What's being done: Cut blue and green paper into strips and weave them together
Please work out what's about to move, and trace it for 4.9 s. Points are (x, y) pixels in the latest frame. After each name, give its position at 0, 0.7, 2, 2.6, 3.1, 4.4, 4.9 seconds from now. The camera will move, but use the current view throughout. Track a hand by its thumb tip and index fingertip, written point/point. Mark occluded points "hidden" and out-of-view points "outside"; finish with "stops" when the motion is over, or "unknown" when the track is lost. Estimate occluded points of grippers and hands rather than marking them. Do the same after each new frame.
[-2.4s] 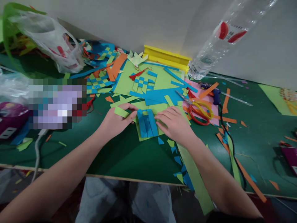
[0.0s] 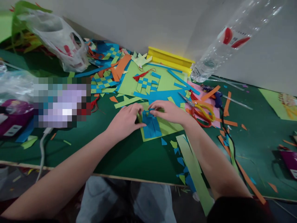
short green paper strip: (140, 116) (156, 119) (155, 120) (156, 118) (157, 117) (157, 120) (157, 120)
left hand: (144, 124)/(142, 115) (148, 127)/(146, 123) (143, 122)/(145, 113) (148, 125)/(149, 111) (144, 120)/(145, 112) (144, 120)/(141, 114) (147, 125)/(148, 110)
right hand: (150, 112)/(151, 113) (148, 103)/(152, 111) (159, 125)/(156, 118) (162, 121)/(157, 118) (163, 122)/(159, 114) (157, 128)/(153, 111) (157, 127)/(153, 112)

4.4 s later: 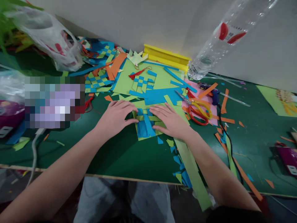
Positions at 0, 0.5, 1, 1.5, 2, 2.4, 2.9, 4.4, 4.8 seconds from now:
long green paper strip: (168, 100) (168, 100) (168, 100) (168, 100) (168, 100) (170, 103) (191, 98) (135, 91) (129, 86)
left hand: (139, 118)/(137, 113) (142, 124)/(144, 109) (142, 125)/(144, 114) (143, 123)/(145, 112) (146, 128)/(150, 114) (146, 126)/(148, 111) (143, 119)/(146, 114) (127, 101)/(124, 92) (123, 98)/(120, 90)
right hand: (153, 127)/(148, 110) (153, 126)/(149, 110) (153, 126)/(149, 112) (162, 111)/(160, 104) (171, 108)/(177, 110) (170, 110)/(176, 112) (167, 101)/(168, 113) (160, 101)/(156, 99) (152, 119)/(151, 113)

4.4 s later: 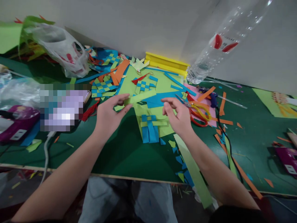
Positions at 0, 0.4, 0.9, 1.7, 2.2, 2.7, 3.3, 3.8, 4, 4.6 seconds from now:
long green paper strip: (142, 97) (135, 92) (134, 102) (140, 107) (144, 109) (150, 121) (145, 117) (144, 117) (143, 118) (136, 113)
left hand: (132, 105)/(129, 96) (128, 102)/(125, 95) (126, 102)/(122, 96) (130, 108)/(127, 102) (133, 114)/(133, 110) (140, 121)/(140, 118) (139, 124)/(137, 120) (137, 124)/(135, 117) (139, 125)/(139, 113) (139, 118)/(137, 116)
right hand: (163, 105)/(159, 103) (154, 122)/(153, 116) (150, 124)/(149, 116) (150, 126)/(152, 122) (152, 125)/(153, 125) (153, 123)/(153, 121) (155, 121)/(155, 113) stops

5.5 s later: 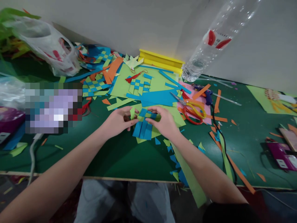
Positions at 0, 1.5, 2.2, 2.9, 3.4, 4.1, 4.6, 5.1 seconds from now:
blue and green paper weave: (144, 123) (143, 117) (145, 115) (147, 117) (147, 118) (145, 120) stops
long green paper strip: (133, 113) (122, 118) (129, 111) (126, 112) (129, 114) (141, 114) stops
left hand: (140, 121)/(138, 117) (138, 121)/(133, 120) (138, 116)/(135, 107) (139, 119)/(139, 105) (140, 121)/(141, 106) (142, 124)/(143, 107) (142, 125)/(144, 109) (141, 124)/(140, 107)
right hand: (146, 119)/(147, 110) (141, 109)/(138, 103) (157, 121)/(158, 116) (158, 120)/(160, 113) (159, 117)/(162, 110) (160, 116)/(158, 114) (161, 114)/(162, 104) (155, 119)/(155, 105)

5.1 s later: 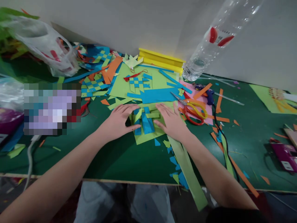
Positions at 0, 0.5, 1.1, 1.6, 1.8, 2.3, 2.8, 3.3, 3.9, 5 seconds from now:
blue and green paper weave: (144, 121) (145, 123) (146, 123) (146, 125) (145, 126) (145, 126) (146, 127) (145, 127) (146, 129) (143, 124)
long green paper strip: (138, 115) (142, 116) (141, 118) (142, 120) (141, 121) (140, 121) (141, 121) (137, 122) (135, 123) (123, 117)
short green paper strip: (152, 115) (153, 118) (153, 118) (154, 121) (154, 121) (154, 122) (152, 122) hidden hidden hidden
left hand: (140, 125)/(140, 108) (140, 126)/(140, 110) (140, 127)/(140, 110) (143, 129)/(143, 111) (147, 131)/(143, 111) (146, 132)/(145, 111) (145, 132)/(146, 112) (144, 128)/(144, 112) (141, 130)/(143, 117) (127, 114)/(138, 111)
right hand: (155, 120)/(155, 106) (155, 120)/(153, 111) (153, 121)/(152, 108) (152, 124)/(150, 111) (151, 125)/(150, 112) (151, 123)/(149, 113) (153, 119)/(152, 115) (150, 126)/(150, 122) (144, 150)/(143, 131) (143, 136)/(141, 127)

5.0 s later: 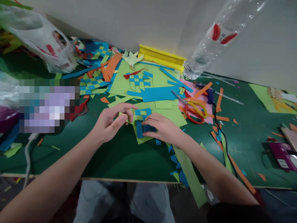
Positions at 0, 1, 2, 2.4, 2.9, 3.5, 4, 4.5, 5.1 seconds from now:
long green paper strip: (124, 116) (132, 118) (149, 124) (149, 124) (152, 123) (152, 124) (153, 125) (153, 126) (150, 126)
left hand: (128, 113)/(139, 110) (127, 111)/(137, 118) (138, 123)/(139, 126) (137, 118)/(138, 118) (144, 126)/(146, 123) (143, 127)/(148, 124) (144, 127)/(148, 126) (144, 126)/(146, 127) (144, 126)/(144, 128)
right hand: (143, 135)/(142, 126) (136, 120)/(139, 122) (133, 107)/(142, 120) (135, 107)/(140, 122) (155, 115)/(154, 116) (153, 120)/(151, 116) (154, 117)/(151, 113) (156, 117)/(153, 116) (151, 126)/(152, 124)

